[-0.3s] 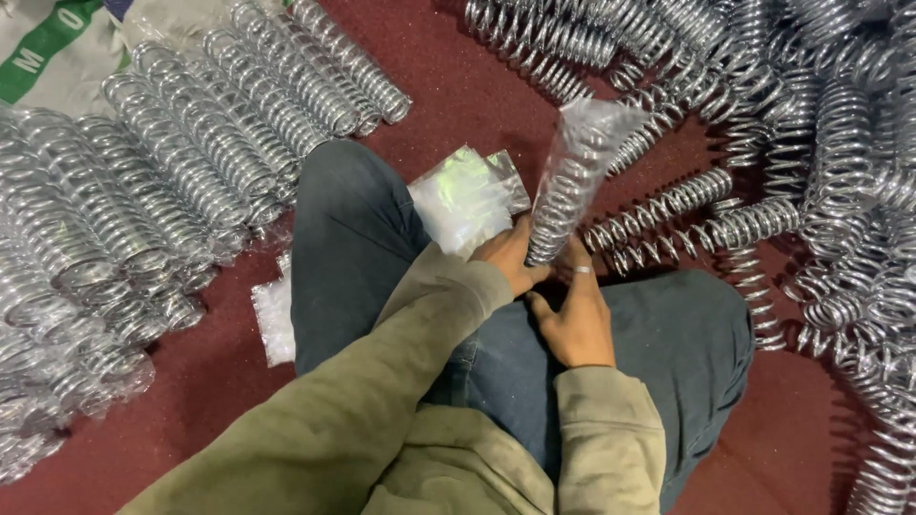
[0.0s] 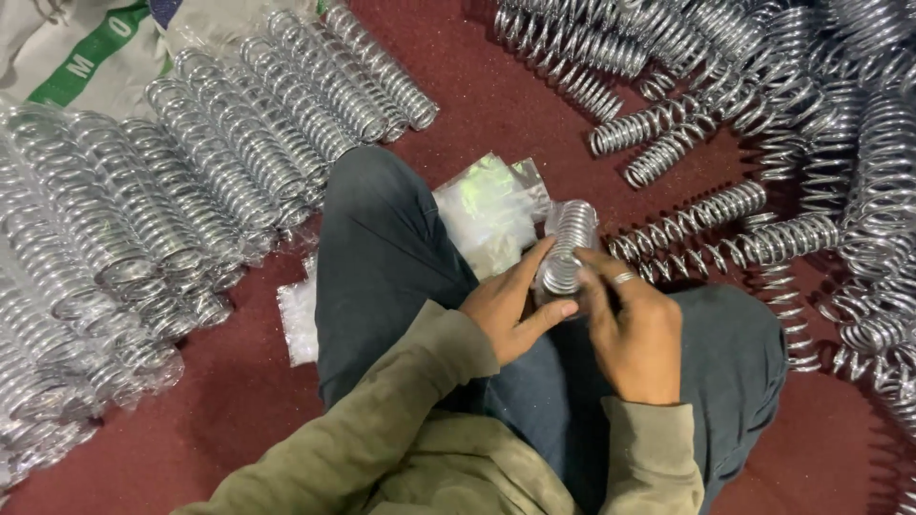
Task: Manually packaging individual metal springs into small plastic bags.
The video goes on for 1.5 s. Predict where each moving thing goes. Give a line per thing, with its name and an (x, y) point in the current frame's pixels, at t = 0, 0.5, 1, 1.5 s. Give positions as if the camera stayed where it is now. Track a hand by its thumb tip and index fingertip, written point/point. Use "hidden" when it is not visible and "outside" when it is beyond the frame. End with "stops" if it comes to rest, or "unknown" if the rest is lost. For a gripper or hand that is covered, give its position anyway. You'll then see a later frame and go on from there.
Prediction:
metal spring in clear plastic bag: (568, 249) (590, 298) (603, 305) (575, 314)
left hand: (571, 303)/(549, 236) (580, 346)/(581, 257) (608, 325)/(638, 287) (580, 343)/(604, 297)
right hand: (586, 276)/(576, 254) (625, 267)/(622, 265) (592, 336)/(600, 309) (601, 319)/(618, 283)

